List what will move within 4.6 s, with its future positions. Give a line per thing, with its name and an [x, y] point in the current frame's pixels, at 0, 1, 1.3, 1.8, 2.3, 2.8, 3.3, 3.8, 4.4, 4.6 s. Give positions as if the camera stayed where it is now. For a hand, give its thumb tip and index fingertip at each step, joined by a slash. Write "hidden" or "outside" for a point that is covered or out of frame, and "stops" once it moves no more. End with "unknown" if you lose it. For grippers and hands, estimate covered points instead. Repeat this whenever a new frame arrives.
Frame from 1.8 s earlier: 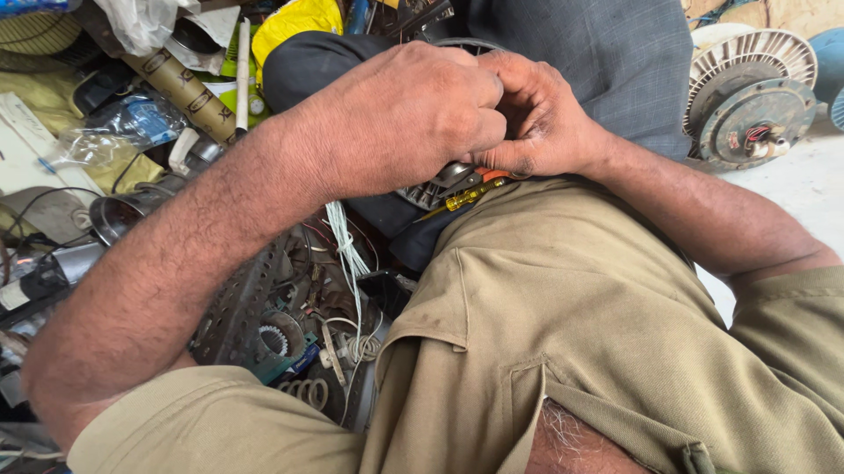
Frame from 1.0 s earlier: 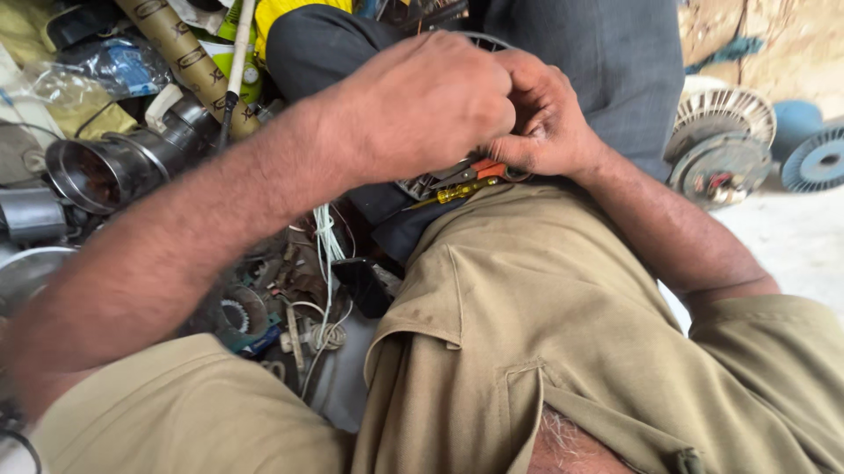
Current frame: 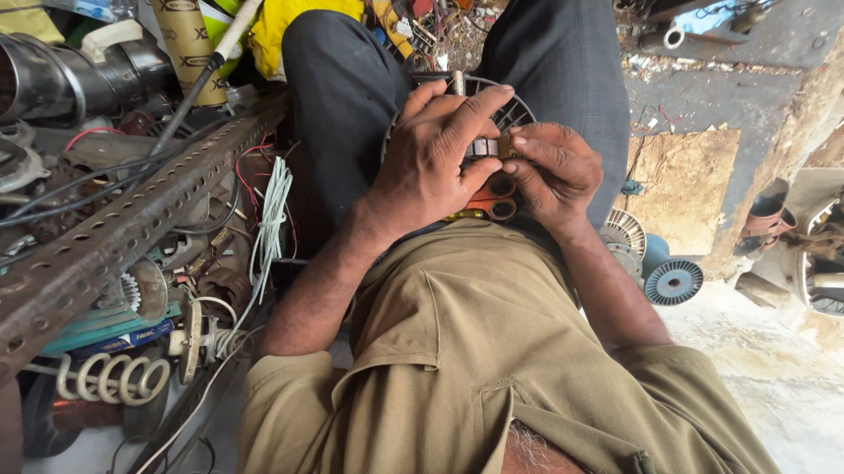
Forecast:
fan motor stator with metal shaft: [472, 146] [482, 143] [484, 143] [484, 144] [482, 144] [484, 145] [470, 144] [467, 142] [449, 152] [459, 145]
left hand: [496, 160]/[503, 89] [502, 159]/[502, 146] [502, 158]/[506, 145] [502, 160]/[501, 148] [499, 163]/[502, 125] [500, 159]/[503, 147] [473, 157]/[471, 134] [461, 160]/[470, 149] [413, 172]/[411, 149] [432, 177]/[432, 163]
right hand: [505, 162]/[518, 142] [503, 162]/[515, 138] [503, 162]/[520, 130] [503, 164]/[523, 123] [506, 164]/[514, 144] [507, 163]/[515, 145] [507, 156]/[508, 140] [498, 158]/[502, 134] [495, 110]/[478, 90] [459, 115]/[429, 106]

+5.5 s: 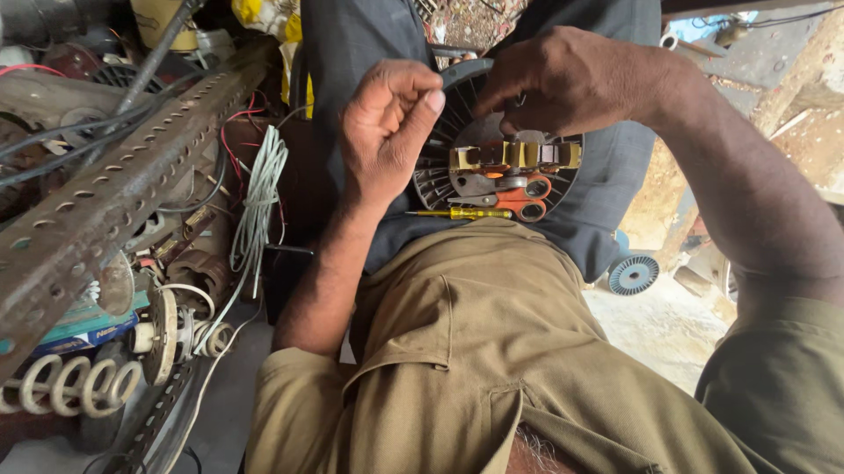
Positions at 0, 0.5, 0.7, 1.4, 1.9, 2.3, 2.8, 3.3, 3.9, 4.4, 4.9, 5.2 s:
fan motor stator with metal shaft: [514, 155] [515, 158] [508, 154] [560, 159] [556, 156] [549, 161] [555, 167] [523, 168] [572, 165] [534, 160] [541, 157] [533, 155]
left hand: [433, 101]/[431, 92] [495, 116]/[478, 112] [510, 112]/[502, 105] [560, 135]/[542, 128] [534, 167]/[532, 161] [539, 166]/[546, 142] [564, 134]/[571, 126] [561, 105]/[563, 95] [583, 135]/[591, 132] [537, 221]/[546, 200] [529, 175]/[532, 97] [530, 174]/[527, 101]
right hand: [510, 123]/[490, 111] [527, 80]/[528, 65] [547, 165]/[548, 151] [575, 73]/[574, 70] [586, 105]/[589, 100] [603, 160]/[595, 159] [582, 199]/[589, 192] [602, 144]/[608, 144] [692, 106]/[718, 98] [679, 84]/[689, 72] [625, 70]/[640, 57] [563, 170]/[576, 153]

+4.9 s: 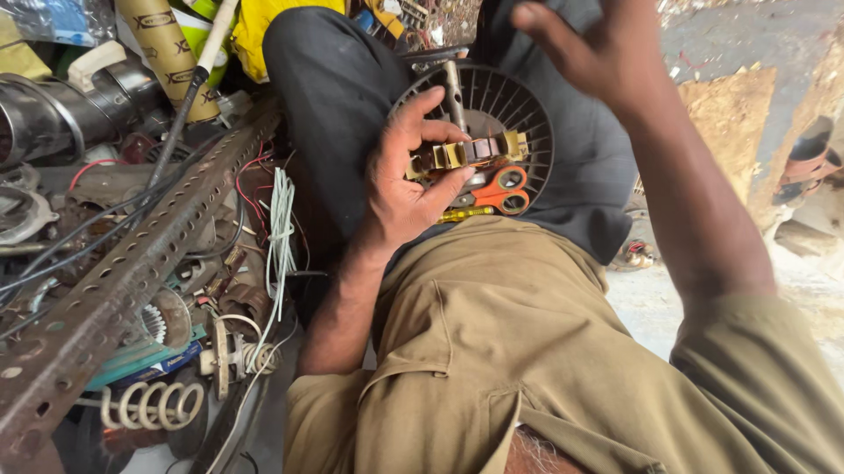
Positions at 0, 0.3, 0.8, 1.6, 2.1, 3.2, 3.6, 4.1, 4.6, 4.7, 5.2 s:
fan motor stator with metal shaft: [464, 150] [459, 150] [471, 144] [469, 146] [473, 154] [481, 145] [480, 144] [473, 144] [475, 156] [477, 147] [471, 151]
left hand: [466, 169]/[430, 98] [469, 167]/[432, 101] [469, 160]/[473, 148] [448, 144]/[444, 128] [474, 168]/[466, 156] [510, 179]/[492, 177] [487, 140]/[474, 139] [468, 173]/[468, 153] [472, 167]/[468, 154] [469, 173]/[466, 162] [467, 167]/[470, 152]
right hand: [540, 42]/[555, 24] [494, 157]/[498, 139] [500, 142]/[502, 124] [506, 119]/[489, 112] [536, 137]/[534, 132] [587, 99]/[611, 80] [507, 20]/[507, 23] [523, 101]/[524, 91] [519, 169]/[509, 158] [514, 104]/[509, 95] [515, 142]/[521, 125]

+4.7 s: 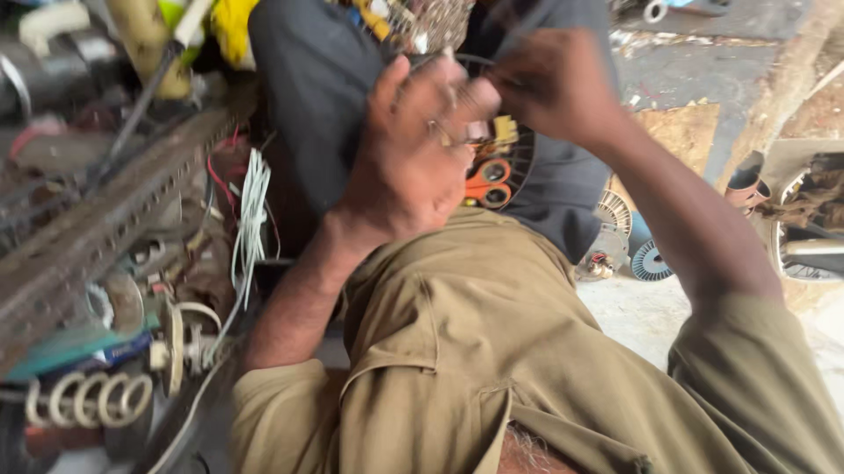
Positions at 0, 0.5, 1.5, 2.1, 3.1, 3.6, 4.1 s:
fan motor stator with metal shaft: [470, 132] [463, 135] [472, 143] [470, 136] [454, 148] [449, 139] [461, 143]
left hand: [461, 157]/[458, 145] [458, 151]/[463, 136] [483, 109]/[483, 92] [473, 135]/[470, 97] [477, 95]/[471, 84] [492, 85]/[483, 68] [485, 82]/[469, 74]
right hand: [503, 99]/[499, 90] [503, 135]/[509, 118] [523, 186]/[500, 171] [510, 153]/[515, 150] [490, 181]/[489, 175] [497, 146]/[514, 135] [501, 90]/[500, 88]

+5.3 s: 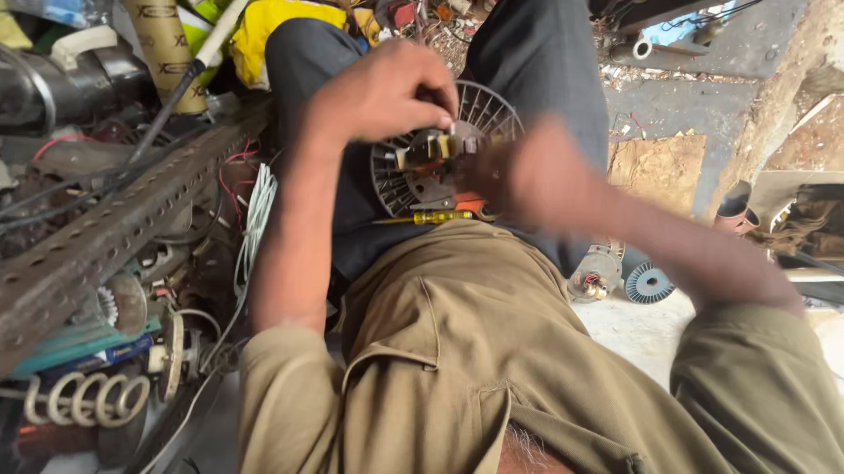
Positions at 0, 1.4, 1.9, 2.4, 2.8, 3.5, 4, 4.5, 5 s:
fan motor stator with metal shaft: [451, 147] [467, 142] [465, 149] [475, 148] [452, 150] [460, 155] [459, 146] [482, 147] [479, 152]
left hand: [483, 104]/[479, 93] [463, 166]/[461, 144] [469, 162]/[462, 151] [485, 148]/[478, 107] [489, 108]/[478, 96] [452, 170]/[428, 107] [450, 167]/[428, 106] [469, 157]/[466, 147] [471, 156]/[473, 146]
right hand: [495, 168]/[493, 159] [505, 116]/[508, 106] [513, 141]/[520, 133] [507, 176]/[513, 165] [485, 168]/[499, 156] [502, 134]/[520, 106] [488, 168]/[506, 148] [496, 162]/[503, 145] [495, 147]/[483, 121]

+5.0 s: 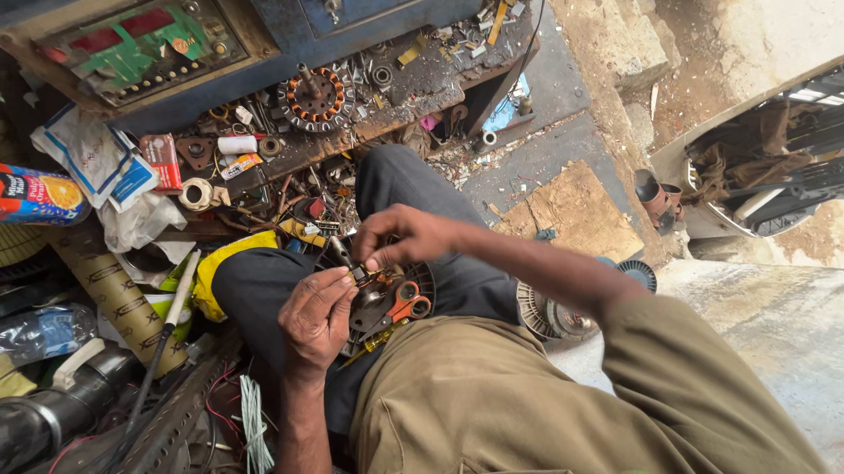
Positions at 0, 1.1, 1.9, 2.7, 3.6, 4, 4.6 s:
fan motor stator with metal shaft: [361, 279] [353, 277] [347, 280] [339, 285] [352, 280] stops
left hand: [355, 286]/[349, 279] [348, 279]/[346, 271] [340, 272]/[335, 269] [340, 244]/[336, 238] [343, 275]/[336, 268] [354, 284]/[348, 278] [353, 296]/[348, 291]
right hand: [373, 269]/[358, 257] [407, 282]/[402, 279] [368, 219]/[363, 219] [395, 279]/[388, 275] [364, 229]/[359, 221] [412, 261]/[404, 257] [395, 258]/[393, 252]

